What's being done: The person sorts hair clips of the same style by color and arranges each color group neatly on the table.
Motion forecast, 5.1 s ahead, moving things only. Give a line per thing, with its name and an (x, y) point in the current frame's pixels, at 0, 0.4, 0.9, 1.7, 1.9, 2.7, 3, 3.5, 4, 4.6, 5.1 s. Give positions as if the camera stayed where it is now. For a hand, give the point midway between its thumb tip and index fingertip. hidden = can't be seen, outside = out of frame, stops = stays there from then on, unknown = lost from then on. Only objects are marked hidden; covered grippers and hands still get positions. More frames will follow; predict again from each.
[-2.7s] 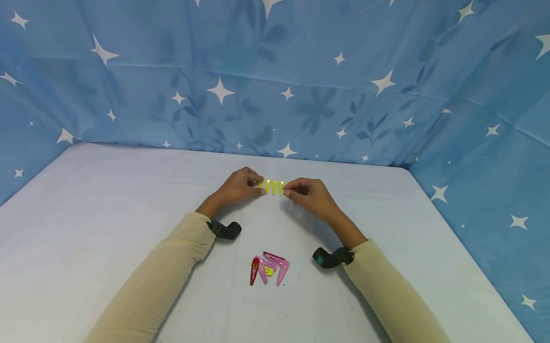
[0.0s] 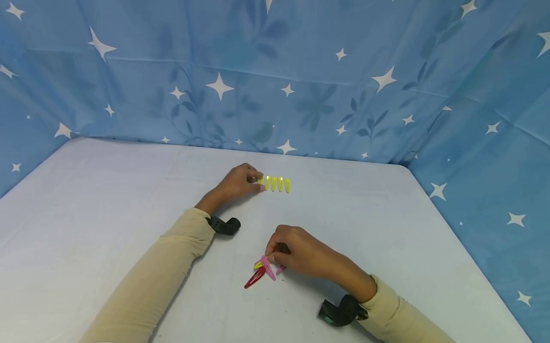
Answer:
yellow hair clip: (259, 264) (261, 261) (272, 236) (284, 217) (288, 208) (298, 192) (299, 187) (300, 183) (295, 186) stops
right hand: (273, 261) (273, 259) (279, 234) (290, 220) (292, 213) (299, 190) (300, 184) (303, 178) (301, 180) stops

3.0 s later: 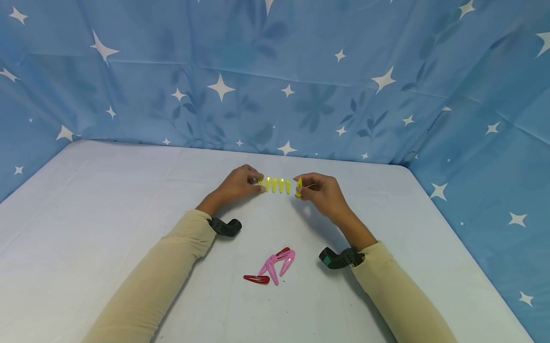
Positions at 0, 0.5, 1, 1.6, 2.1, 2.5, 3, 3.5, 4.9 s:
left hand: (268, 182) (268, 183) (268, 182) (268, 182) (268, 182) (269, 179) (272, 181) (284, 229) (280, 265)
right hand: (300, 184) (304, 178) (301, 181) (298, 182) (298, 181) (300, 180) (307, 184) (301, 202) (293, 259)

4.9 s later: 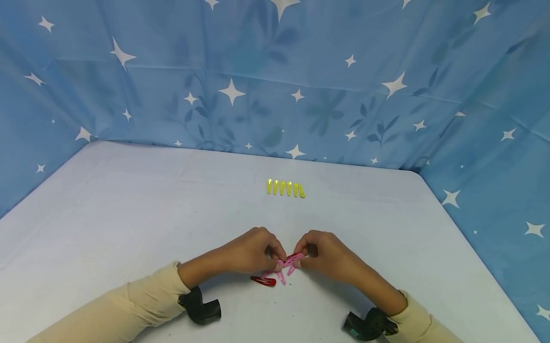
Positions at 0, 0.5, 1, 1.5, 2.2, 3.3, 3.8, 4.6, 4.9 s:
pink hair clip: (280, 273) (280, 265) (275, 259) (272, 249) (268, 243) (264, 217) (265, 210) (265, 204) (265, 204)
pink hair clip: (294, 266) (294, 255) (299, 248) (303, 243) (302, 236) (292, 222) (282, 212) (275, 206) (275, 206)
pink hair clip: (290, 261) (290, 256) (292, 252) (293, 241) (295, 235) (297, 231) stops
left hand: (287, 268) (286, 259) (283, 252) (285, 238) (282, 233) (273, 207) (270, 203) (271, 198) (271, 199)
right hand: (300, 262) (302, 253) (303, 243) (303, 235) (303, 228) (296, 213) (287, 206) (279, 200) (278, 200)

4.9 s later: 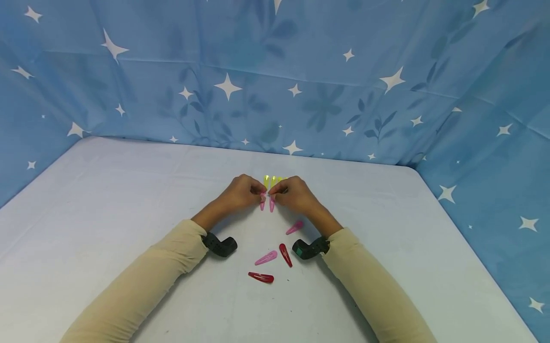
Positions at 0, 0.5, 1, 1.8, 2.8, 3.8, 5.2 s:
pink hair clip: (295, 228) (295, 228) (295, 228) (295, 228) (294, 230) (295, 224) (282, 202)
right hand: (275, 196) (278, 192) (287, 194) (304, 219) (303, 228) (302, 216) (287, 195)

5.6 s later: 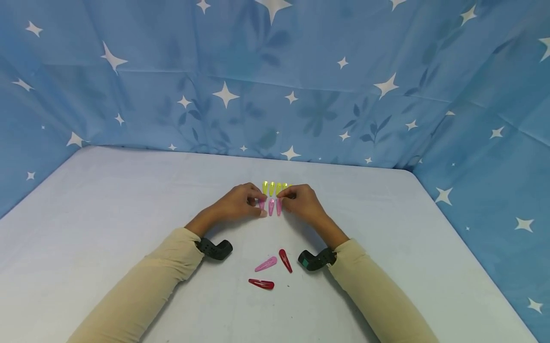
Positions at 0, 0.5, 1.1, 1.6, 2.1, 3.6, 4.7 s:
pink hair clip: (266, 264) (266, 264) (266, 264) (266, 264) (266, 264) (265, 265) (279, 221)
right hand: (284, 200) (283, 200) (283, 199) (285, 201) (281, 218) (270, 265) (283, 225)

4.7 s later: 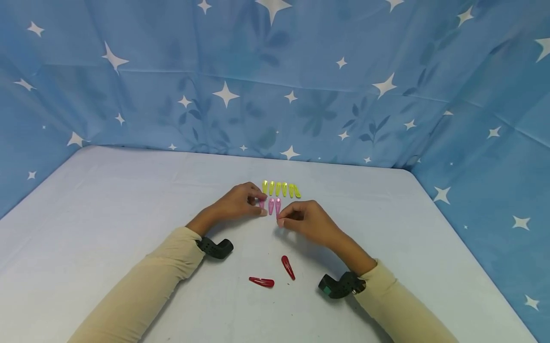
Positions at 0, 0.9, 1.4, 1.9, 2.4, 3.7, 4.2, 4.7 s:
pink hair clip: (279, 220) (290, 205) (284, 207) stops
left hand: (270, 206) (270, 205) (270, 205) (269, 206) (270, 205) (282, 244) (279, 284) (273, 289)
right hand: (283, 223) (292, 201) (289, 203) (289, 203) (290, 199) (289, 244) (287, 260) (287, 266)

